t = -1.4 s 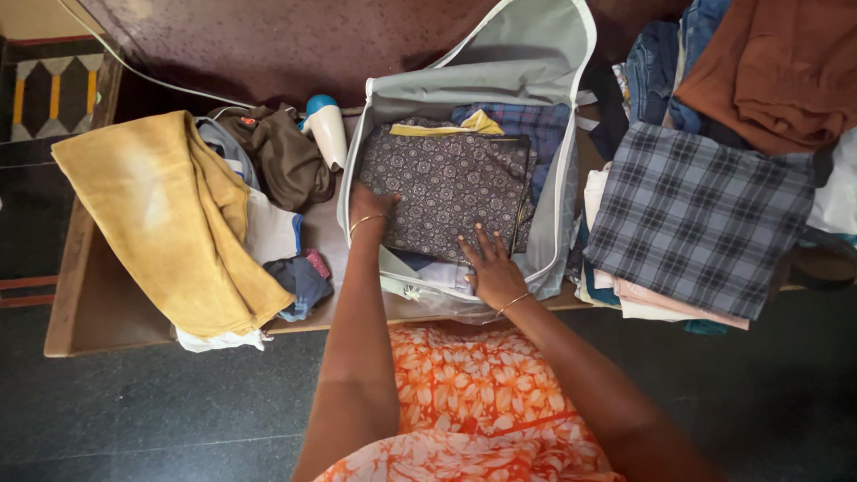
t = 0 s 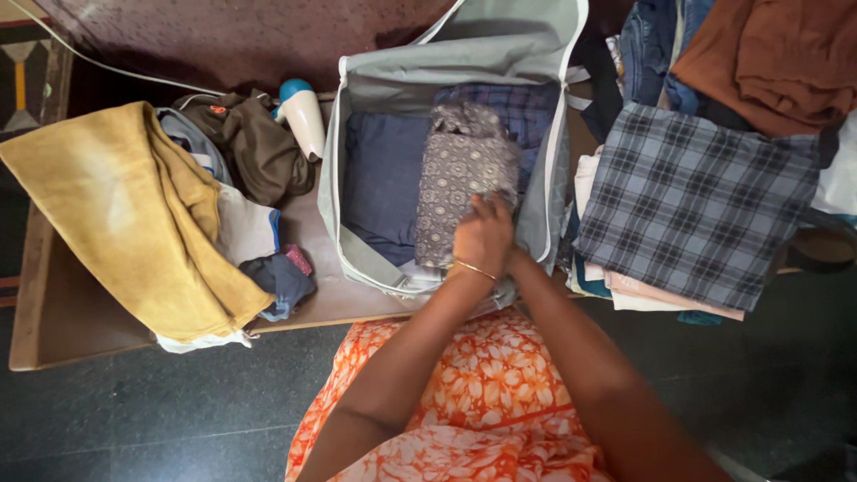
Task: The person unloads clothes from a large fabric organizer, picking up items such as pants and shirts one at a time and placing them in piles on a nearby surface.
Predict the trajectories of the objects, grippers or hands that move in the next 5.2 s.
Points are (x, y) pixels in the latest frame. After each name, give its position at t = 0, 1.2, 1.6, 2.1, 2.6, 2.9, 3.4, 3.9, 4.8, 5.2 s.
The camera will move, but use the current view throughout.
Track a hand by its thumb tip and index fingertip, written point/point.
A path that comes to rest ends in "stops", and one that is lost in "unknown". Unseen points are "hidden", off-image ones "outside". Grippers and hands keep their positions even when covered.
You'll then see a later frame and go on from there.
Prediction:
dark floral-patterned shirt: (467, 181) (467, 204) (448, 264) (495, 343) (521, 368) (554, 389) (472, 391) (287, 327) (285, 195) (264, 200)
left hand: (491, 220)/(487, 191) (411, 180)/(460, 183) (379, 257)/(431, 234) (412, 354)/(466, 309) (421, 364)/(472, 320) (445, 358)/(516, 338) (430, 422)/(438, 349) (252, 354)/(229, 314) (279, 205)/(270, 170) (301, 219)/(284, 186)
right hand: (473, 222)/(468, 198) (495, 218)/(490, 197) (485, 279)/(531, 210) (580, 398)/(539, 320) (657, 426)/(584, 347) (651, 420)/(576, 351) (539, 423)/(530, 342) (323, 359)/(333, 297) (325, 220)/(332, 193) (337, 283)/(336, 234)

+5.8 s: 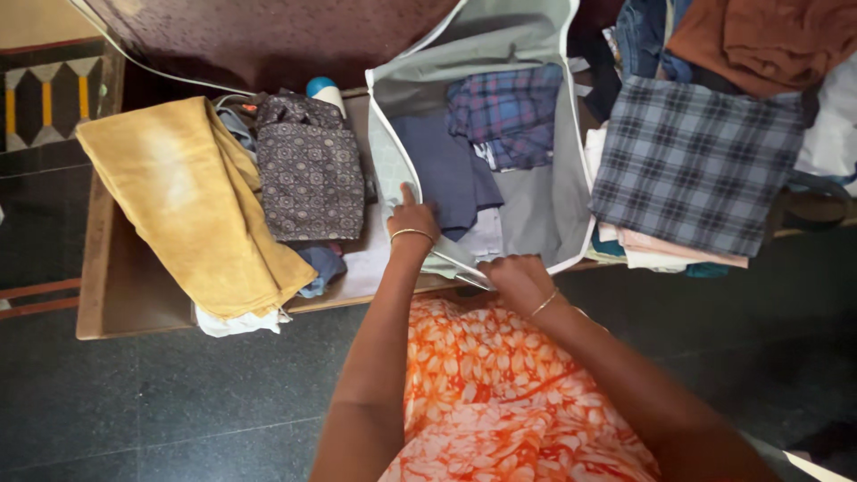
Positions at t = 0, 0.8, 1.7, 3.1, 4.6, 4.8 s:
blue and pink plaid shirt: (506, 115) (502, 112) (502, 95) (465, 128) (682, 161) (699, 163)
white and teal geometric-print shirt: (485, 155) (485, 155) (497, 134) (495, 187) (483, 167) (483, 167)
left hand: (427, 222)/(430, 207) (478, 223)/(471, 207) (469, 237)/(468, 206) (466, 233)/(466, 212) (451, 232)/(457, 204) (454, 233)/(457, 205)
right hand: (482, 301)/(488, 279) (508, 163)/(506, 131) (514, 140)/(508, 113) (502, 121)/(512, 94) (641, 154)/(687, 110) (597, 153)/(618, 121)

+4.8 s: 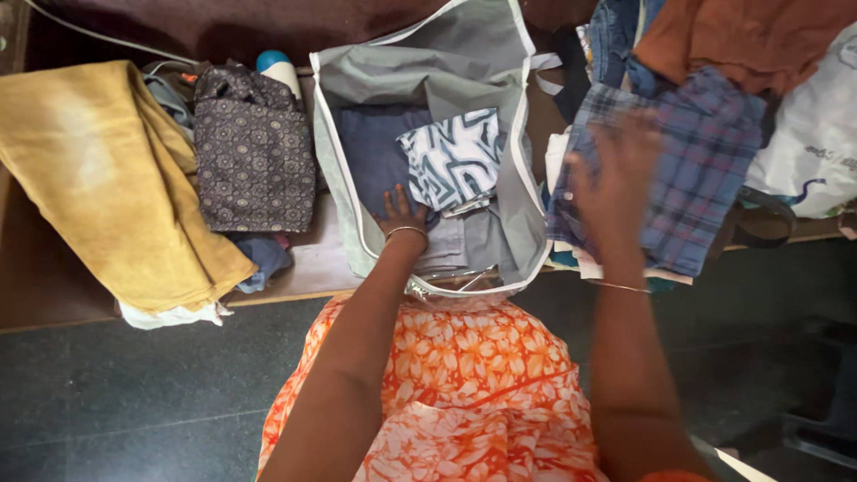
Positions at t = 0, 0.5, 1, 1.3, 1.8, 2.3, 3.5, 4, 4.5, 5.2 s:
blue and pink plaid shirt: (669, 174) (574, 151) stops
white and teal geometric-print shirt: (453, 162) (453, 158) (450, 143) (447, 126) (520, 130) (702, 136) (622, 175) (616, 171) (654, 169) (664, 167)
left hand: (420, 229)/(425, 199) (424, 229)/(429, 204) (421, 232)/(426, 191) (418, 232)/(426, 190) (415, 227)/(420, 188) (418, 232)/(418, 186) (425, 234)/(422, 186) (429, 233)/(426, 185) (423, 221)/(430, 183) (419, 217)/(420, 182)
right hand: (568, 159)/(592, 126) (460, 200)/(432, 169) (478, 176)/(451, 150) (495, 140)/(485, 100) (592, 146)/(600, 102) outside (663, 164)/(742, 116) (651, 162)/(713, 133) (688, 162)/(717, 144) (451, 275)/(444, 236)

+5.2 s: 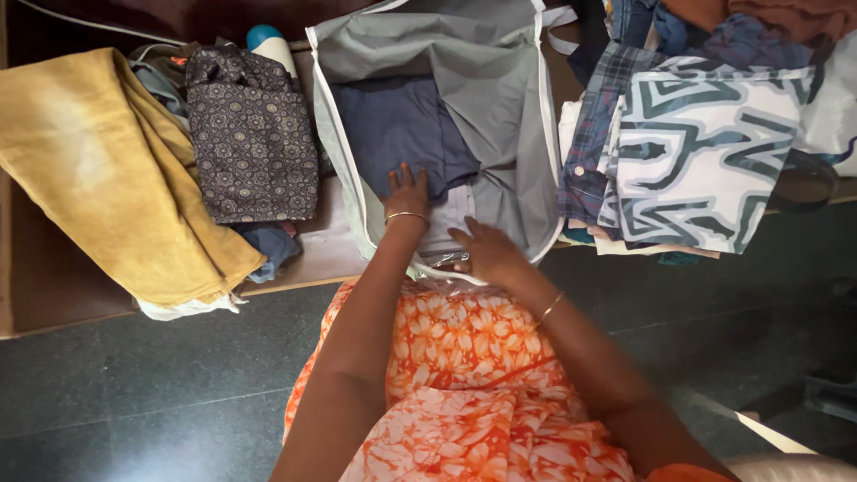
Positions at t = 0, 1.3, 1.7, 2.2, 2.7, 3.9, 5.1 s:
navy folded pants: (402, 137) (401, 136) (392, 122) (341, 169) (263, 307) (60, 217) (312, 310)
left hand: (422, 207)/(422, 169) (436, 216)/(423, 171) (403, 167)/(394, 157) (314, 182)/(306, 161) (222, 307)/(219, 283) (130, 256)/(124, 257) (293, 351)/(290, 300)
right hand: (456, 271)/(449, 230) (452, 269)/(447, 218) (450, 268)/(445, 214) (451, 265)/(436, 214) (454, 265)/(454, 259) (446, 280)/(444, 270) (479, 314)/(434, 298)

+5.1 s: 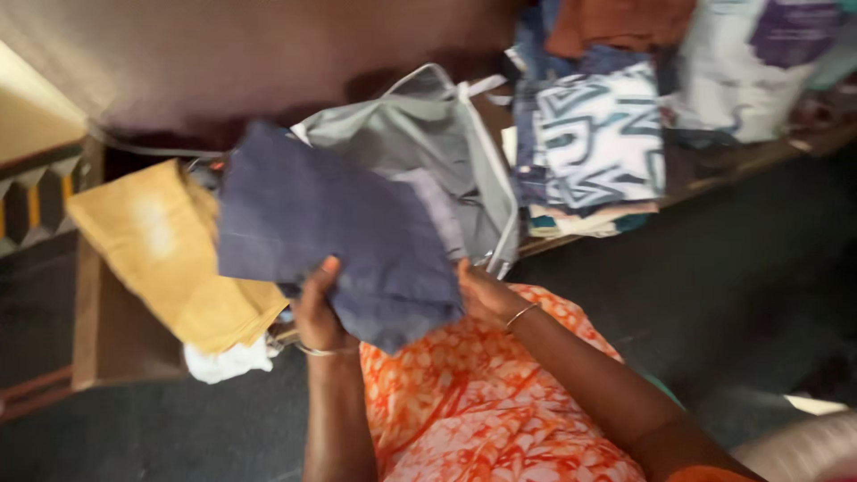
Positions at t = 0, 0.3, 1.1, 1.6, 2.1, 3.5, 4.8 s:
navy folded pants: (341, 234) (492, 245) outside (608, 20) stops
light gray folded pants: (431, 204) (431, 204) (431, 204) (431, 204) (431, 204) (397, 225) (458, 156)
gray fabric organizer bag: (422, 174) (422, 174) (422, 174) (422, 174) (422, 174) (406, 200) (393, 206)
left hand: (331, 266)/(324, 245) (454, 257)/(439, 229) (440, 239)/(445, 237) (449, 246)/(452, 245) (462, 257)/(465, 257) (443, 258)/(411, 242) (411, 259)/(380, 253)
right hand: (467, 258)/(433, 266) (563, 232)/(527, 215) (640, 23)/outside (594, 104)/(599, 77) (550, 207)/(557, 180) (444, 250)/(443, 240) (482, 170)/(488, 152)

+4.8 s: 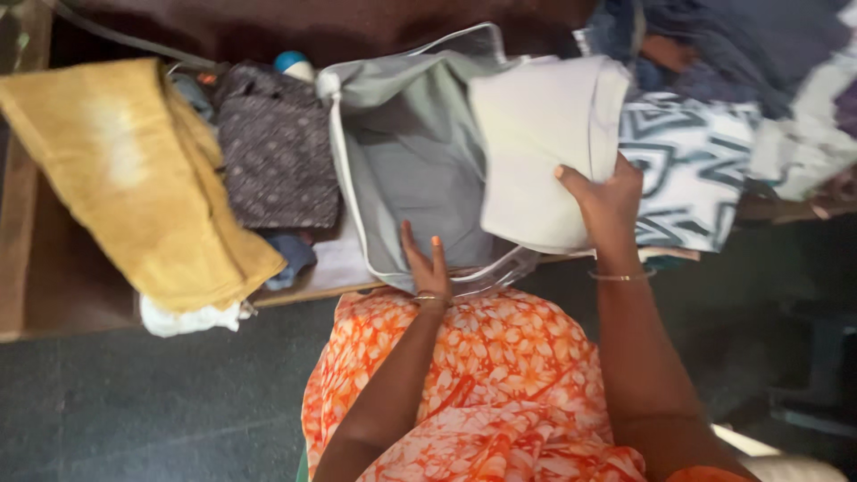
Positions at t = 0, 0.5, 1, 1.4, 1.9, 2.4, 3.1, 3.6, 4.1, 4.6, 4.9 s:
light gray folded pants: (546, 154) (752, 148) (760, 184) outside outside stops
gray fabric organizer bag: (428, 174) (423, 179) (428, 163) (437, 178) (445, 169) (448, 170) (443, 165) (426, 231) (361, 382) outside outside
left hand: (437, 240)/(402, 223) (439, 247)/(413, 226) (445, 246)/(422, 225) (457, 250)/(434, 230) (465, 246)/(441, 229) (463, 239)/(443, 227) (475, 250)/(452, 231) (422, 247)/(388, 221) (389, 330)/(374, 304) outside/(357, 455) (343, 469)/(333, 424)
right hand: (559, 171)/(570, 149) (761, 185)/(805, 144) (787, 191)/(818, 163) outside (596, 38)/(620, 2) (504, 94)/(515, 68) (547, 43)/(576, 24) (478, 220)/(494, 203) outside outside outside

